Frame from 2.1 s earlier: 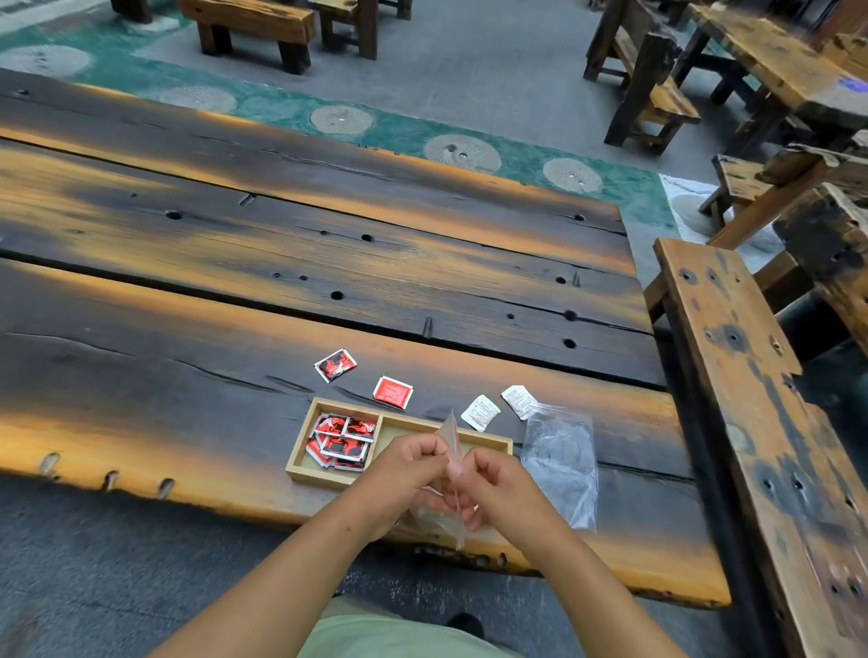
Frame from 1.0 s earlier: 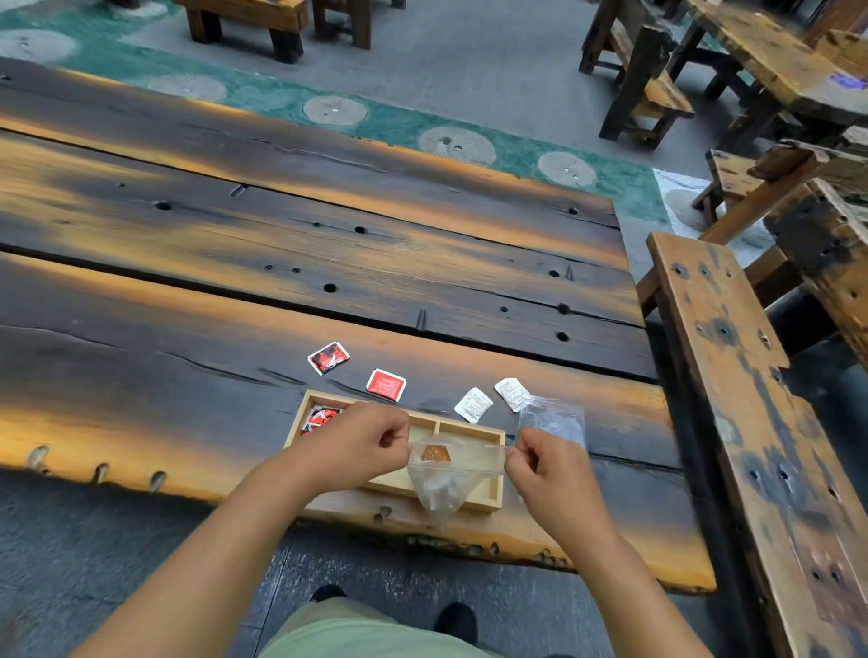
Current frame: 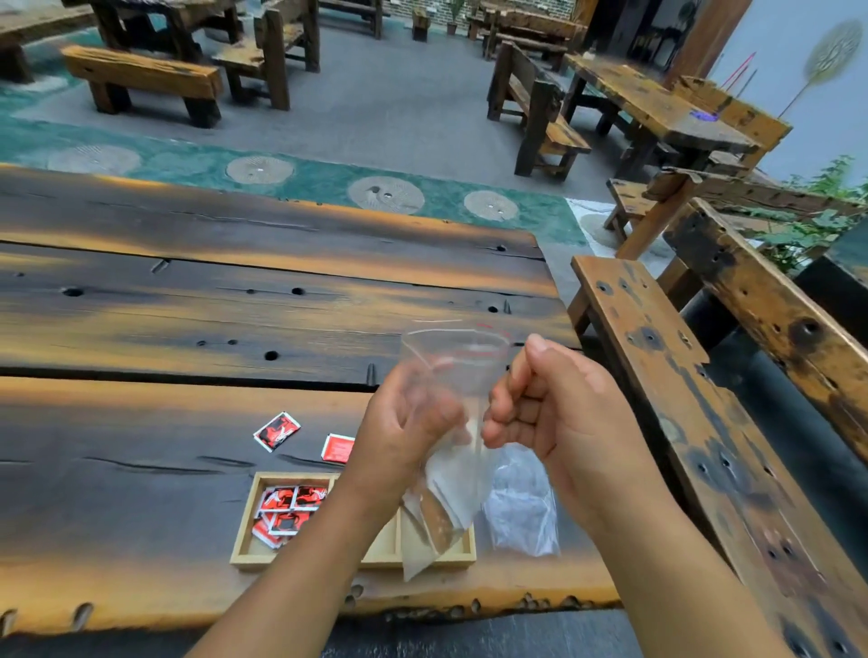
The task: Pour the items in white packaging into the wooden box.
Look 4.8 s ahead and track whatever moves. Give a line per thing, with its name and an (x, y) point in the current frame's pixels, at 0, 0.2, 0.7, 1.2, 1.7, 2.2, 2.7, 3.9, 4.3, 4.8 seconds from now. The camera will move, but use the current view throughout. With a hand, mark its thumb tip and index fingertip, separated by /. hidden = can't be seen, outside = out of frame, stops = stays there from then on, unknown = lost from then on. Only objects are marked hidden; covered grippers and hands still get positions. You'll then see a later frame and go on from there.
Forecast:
clear zip bag with red seal: (446, 441) (435, 451) (435, 515) (441, 536) (439, 540) (442, 543) (450, 541) (458, 527) (536, 496) (561, 483)
bunch of white packets: (446, 495) (446, 508) (437, 570) (435, 570) (432, 563) (437, 517) hidden hidden (432, 515) (432, 515)
left hand: (468, 406)/(453, 366) (431, 395)/(446, 381) (428, 457)/(461, 481) (435, 485)/(465, 516) (421, 494)/(457, 524) (426, 500)/(457, 517) (428, 496)/(456, 502) (444, 484)/(459, 494) (522, 523)/(510, 495) (547, 509)/(552, 516)
right hand: (520, 341)/(513, 388) (500, 398)/(496, 428) (443, 544)/(437, 554) (447, 554)/(434, 570) (457, 542)/(439, 561) (463, 557)/(456, 568) (470, 561)/(455, 570) (480, 596)/(458, 597) (547, 547)/(537, 541) (586, 485)/(594, 493)

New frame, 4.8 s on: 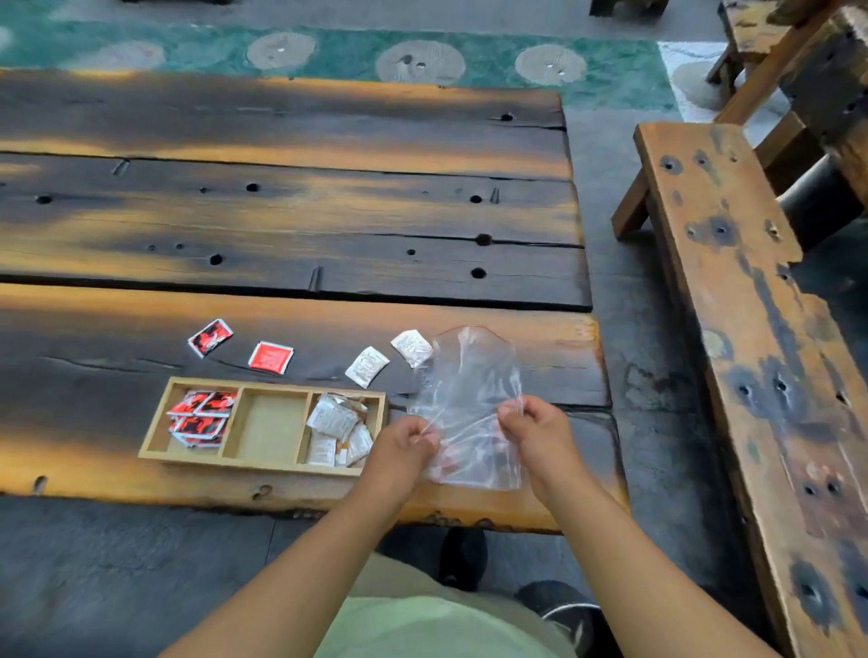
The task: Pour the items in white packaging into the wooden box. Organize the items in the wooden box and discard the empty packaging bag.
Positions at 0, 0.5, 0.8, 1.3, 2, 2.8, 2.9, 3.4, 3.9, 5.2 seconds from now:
clear zip bag with red seal: (469, 408) (455, 407) (455, 404) (462, 416) (484, 422) stops
left hand: (440, 436)/(442, 444) (422, 403)/(420, 429) (412, 407)/(419, 429) (434, 426)/(425, 420) (460, 445)/(471, 410) (461, 463)/(466, 408) (453, 460)/(456, 413) (338, 418)/(343, 405) (327, 421)/(336, 393) (335, 430)/(329, 402)
right hand: (500, 413)/(504, 423) (481, 407)/(478, 410) (477, 407)/(479, 411) (489, 423)/(501, 416) (501, 438)/(494, 406) (499, 447)/(499, 393) (490, 436)/(491, 389) (373, 419)/(373, 405) (342, 426)/(349, 406) (341, 436)/(358, 406)

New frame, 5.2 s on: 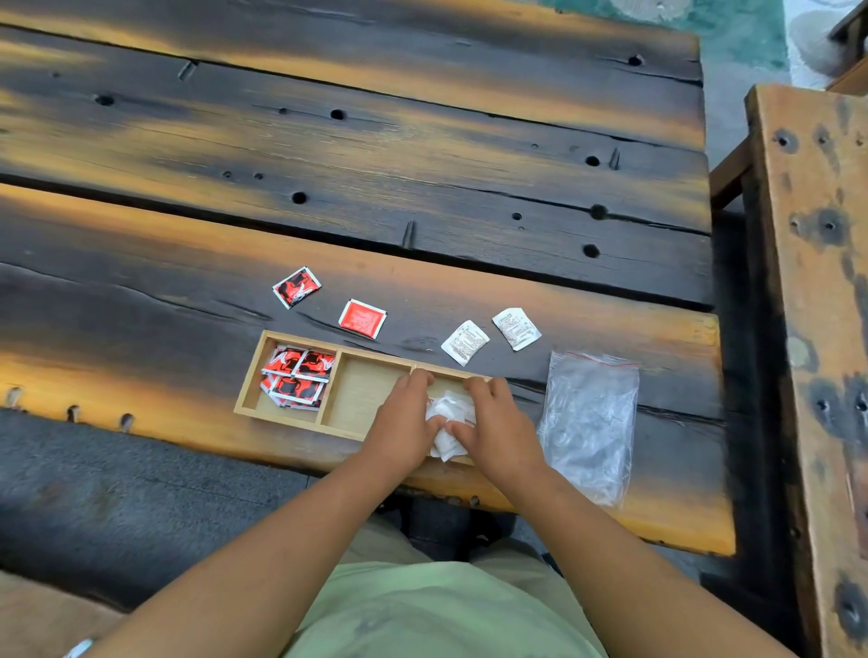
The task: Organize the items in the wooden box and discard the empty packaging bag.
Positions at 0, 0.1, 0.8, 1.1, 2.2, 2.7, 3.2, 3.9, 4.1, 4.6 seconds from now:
red and black packet: (296, 286) (296, 286) (296, 286) (296, 286) (296, 286) (296, 286) (304, 283) (274, 286) (268, 321) (289, 361)
red packet: (362, 319) (362, 319) (362, 319) (362, 319) (362, 319) (362, 319) (359, 317) (352, 321) (325, 351) (324, 374)
left hand: (441, 412)/(434, 380) (439, 411)/(437, 379) (420, 423)/(419, 407) (359, 405)/(364, 398) (280, 389)/(292, 376) (277, 305)/(279, 311) (307, 294)/(298, 274) (279, 286)/(280, 290) (268, 332)/(272, 334) (275, 380)/(287, 347)
right hand: (449, 420)/(465, 388) (455, 420)/(469, 382) (469, 437)/(454, 409) (397, 410)/(390, 391) (311, 408)/(303, 380) (321, 329)/(320, 321) (353, 325)/(368, 307) (345, 319)/(352, 327) (323, 359)/(318, 356) (324, 387)/(319, 393)

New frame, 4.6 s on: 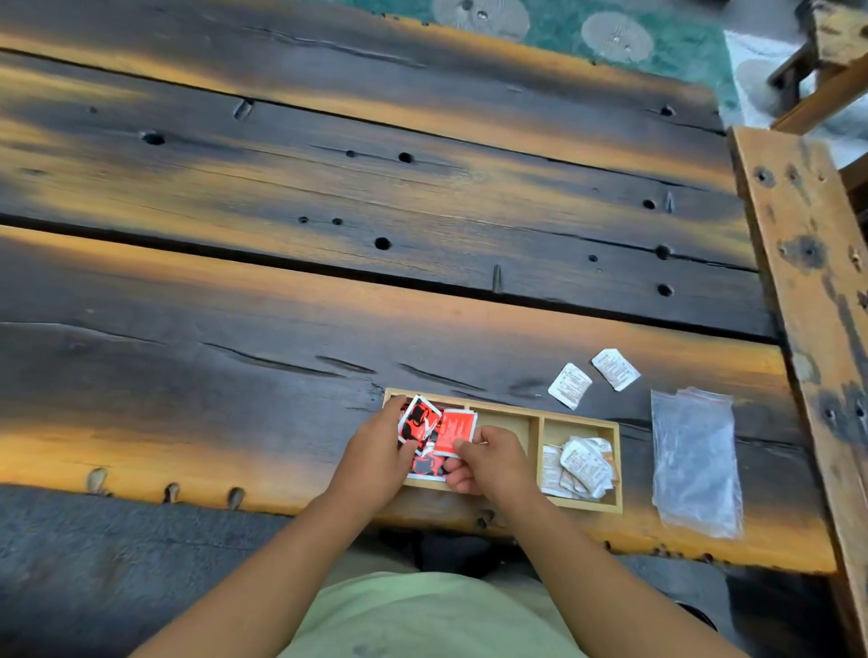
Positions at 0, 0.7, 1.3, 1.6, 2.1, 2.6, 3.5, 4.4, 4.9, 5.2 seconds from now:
red packet: (456, 431) (434, 425) stops
white packet: (570, 385) (570, 385) (570, 385) (570, 385) (572, 383) (574, 383) (558, 432) (561, 443) stops
white packet: (614, 369) (614, 369) (614, 369) (614, 369) (612, 364) (602, 363) (602, 444) stops
left hand: (410, 442)/(416, 406) (406, 446)/(405, 414) (470, 432)/(471, 427) (544, 410)/(544, 409) (580, 388)/(557, 371) (580, 388)/(566, 377) (571, 426)/(575, 430) (566, 447)/(562, 468) (572, 452)/(553, 468) (579, 463)/(562, 472)
right hand: (459, 445)/(456, 452) (444, 442)/(437, 450) (519, 440)/(511, 446) (607, 419)/(601, 425) (621, 370)/(632, 360) (608, 368)/(619, 364) (616, 448)/(624, 462) (603, 452)/(617, 473) (605, 453)/(627, 481) (615, 463)/(635, 494)

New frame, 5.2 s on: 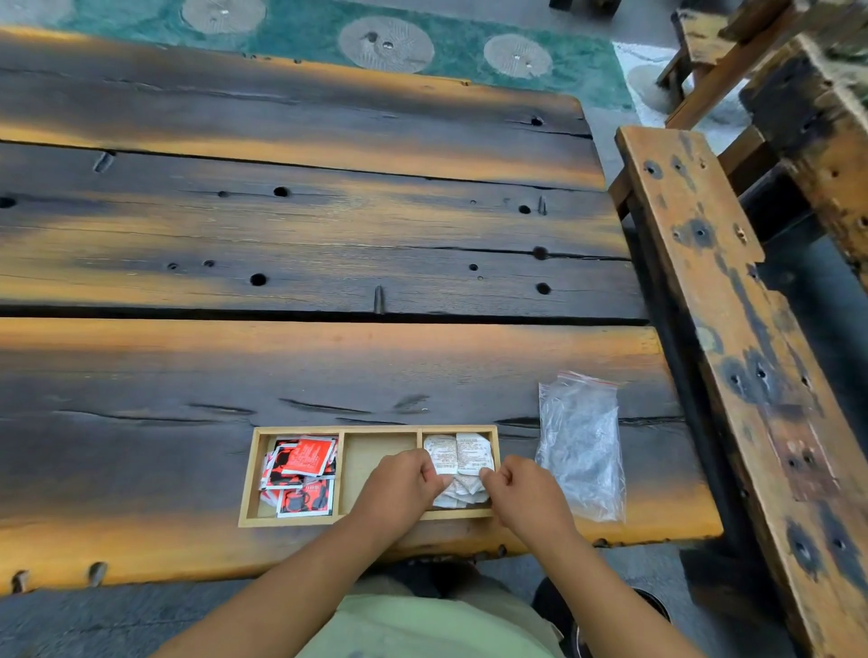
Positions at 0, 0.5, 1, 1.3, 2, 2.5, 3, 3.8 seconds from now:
clear zip bag with red seal: (580, 445) (580, 445) (580, 445) (573, 447) (589, 464) (695, 553) outside (619, 634)
left hand: (451, 473)/(434, 485) (466, 486)/(460, 476) (579, 472)/(566, 452) (570, 456)/(544, 435) (579, 454)/(572, 449) (709, 526)/(708, 534) outside (622, 603)/(622, 607)
right hand: (484, 467)/(503, 495) (482, 489)/(488, 501) (624, 476)/(629, 477) (632, 455)/(638, 451) (620, 472)/(633, 478) (740, 588)/(747, 584) outside outside

